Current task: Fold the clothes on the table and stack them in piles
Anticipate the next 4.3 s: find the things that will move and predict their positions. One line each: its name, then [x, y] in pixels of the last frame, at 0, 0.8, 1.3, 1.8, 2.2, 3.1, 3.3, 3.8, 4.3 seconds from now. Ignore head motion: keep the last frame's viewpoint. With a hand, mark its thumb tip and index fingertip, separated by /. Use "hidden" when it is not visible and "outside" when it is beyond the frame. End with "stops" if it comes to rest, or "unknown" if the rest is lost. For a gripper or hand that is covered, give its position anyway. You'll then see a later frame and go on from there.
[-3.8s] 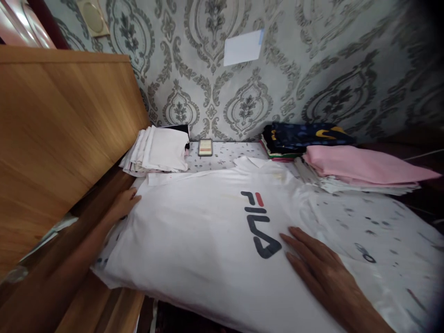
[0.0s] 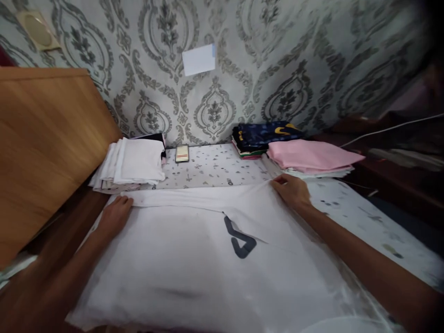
white FILA T-shirt: [205, 248] [206, 247] [199, 247] [195, 242] [197, 251] [200, 252] [201, 252] [201, 253] [205, 250]
left hand: [128, 205]/[132, 207] [117, 204]/[122, 201] [118, 195]/[116, 200] [125, 194]/[120, 195] [227, 236]/[232, 230] [234, 220]/[238, 224] [227, 224]/[229, 228] [223, 226]/[238, 229] [150, 209]/[152, 197]
right hand: [272, 182]/[274, 183] [272, 183]/[275, 187] [275, 181]/[275, 185] [279, 181]/[281, 177] [273, 244]/[265, 237] [295, 229]/[275, 225] [282, 246]/[275, 243] [249, 198]/[251, 185] [249, 198]/[250, 186]

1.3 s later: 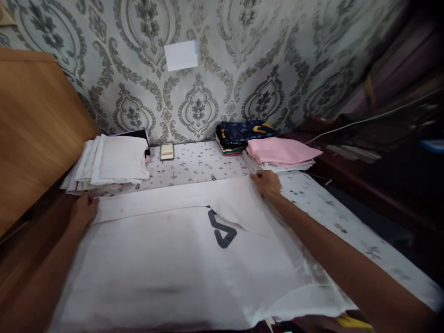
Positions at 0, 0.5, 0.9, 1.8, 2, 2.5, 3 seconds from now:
left hand: [97, 197]/[96, 202] [106, 196]/[101, 196] [211, 228]/[216, 222] [217, 213]/[221, 217] [211, 217]/[213, 221] [208, 220]/[222, 222] [135, 209]/[137, 197]
right hand: [253, 175]/[254, 179] [256, 175]/[258, 172] [251, 232]/[244, 226] [269, 217]/[253, 215] [258, 233]/[253, 231] [231, 192]/[233, 180] [231, 192]/[232, 181]

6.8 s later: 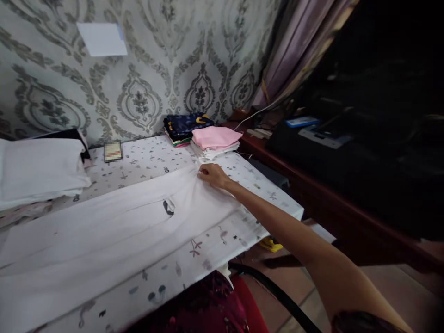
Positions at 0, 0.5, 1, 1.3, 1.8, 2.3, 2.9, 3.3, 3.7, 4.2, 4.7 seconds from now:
white FILA T-shirt: [132, 227] [145, 220] [162, 208] [158, 213] [160, 208] [161, 211] [154, 213] [139, 227] [140, 226] [144, 223] [142, 220]
right hand: [200, 175]/[200, 176] [235, 192]/[237, 200] [245, 205]/[245, 208] [244, 205]/[238, 196] [244, 205]/[237, 194] [244, 203]/[238, 190] [231, 191]/[224, 186] [191, 180]/[185, 175] [187, 179]/[184, 178] stops

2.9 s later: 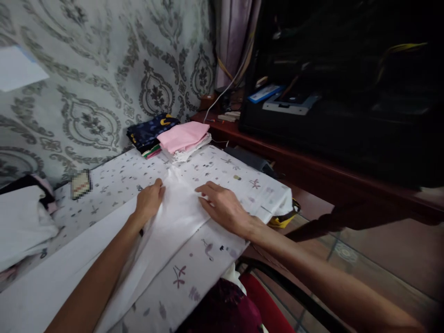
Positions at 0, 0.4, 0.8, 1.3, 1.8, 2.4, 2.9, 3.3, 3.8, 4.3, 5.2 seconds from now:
white FILA T-shirt: [118, 254] [110, 272] [111, 270] [118, 264] [114, 261] [112, 263] [112, 262] [130, 245] [120, 254] [96, 268] [128, 247]
left hand: [163, 188]/[162, 189] [129, 214]/[130, 217] [53, 320]/outside outside outside outside outside outside outside [5, 263]/outside [100, 221]/[105, 216]
right hand: [201, 199]/[193, 194] [163, 195]/[156, 191] [159, 195]/[157, 194] [159, 195]/[160, 193] [157, 196]/[160, 194] [157, 197]/[159, 195] [154, 197]/[157, 195] [64, 308]/[65, 308] outside outside [101, 306]/[96, 301]

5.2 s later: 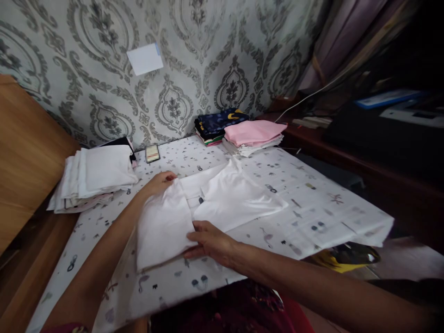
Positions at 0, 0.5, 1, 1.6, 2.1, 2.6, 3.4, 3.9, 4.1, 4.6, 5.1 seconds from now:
left hand: [174, 182]/[176, 180] [174, 178]/[173, 178] [181, 176]/[180, 178] [176, 177]/[175, 181] [171, 181]/[171, 183] [154, 184]/[154, 188] [146, 301]/[163, 272] [148, 285]/[160, 259] [146, 283]/[153, 273] [137, 315]/[153, 284] [194, 257]/[201, 248]
right hand: [183, 237]/[177, 233] [188, 235]/[178, 227] [198, 230]/[190, 222] [204, 216]/[199, 208] [181, 177]/[179, 177] [183, 179]/[184, 178] [145, 201]/[141, 198] [145, 202]/[140, 198] [145, 202]/[140, 198] [145, 201]/[140, 198] [192, 192]/[190, 195]

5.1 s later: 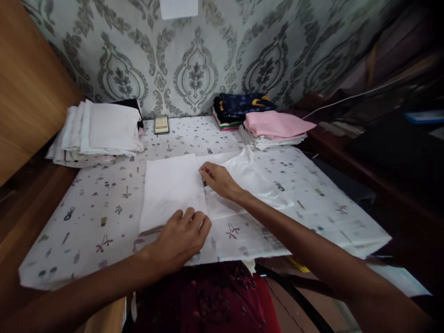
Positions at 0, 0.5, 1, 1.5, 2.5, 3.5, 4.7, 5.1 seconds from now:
white FILA T-shirt: [203, 190] [205, 189] [205, 189] [207, 190] [234, 182] [248, 183] [241, 183] [243, 181]
left hand: [193, 231]/[201, 225] [193, 227]/[202, 223] [202, 215]/[199, 206] [158, 196]/[156, 182] [260, 169]/[250, 156] [273, 172]/[275, 166] [226, 173]/[222, 177] [224, 217]/[222, 222]
right hand: [201, 170]/[198, 173] [208, 173]/[202, 173] [199, 167]/[192, 165] [180, 171]/[180, 161] [262, 151]/[238, 142] [264, 149]/[256, 145] [241, 160]/[239, 152] [223, 172]/[217, 162]

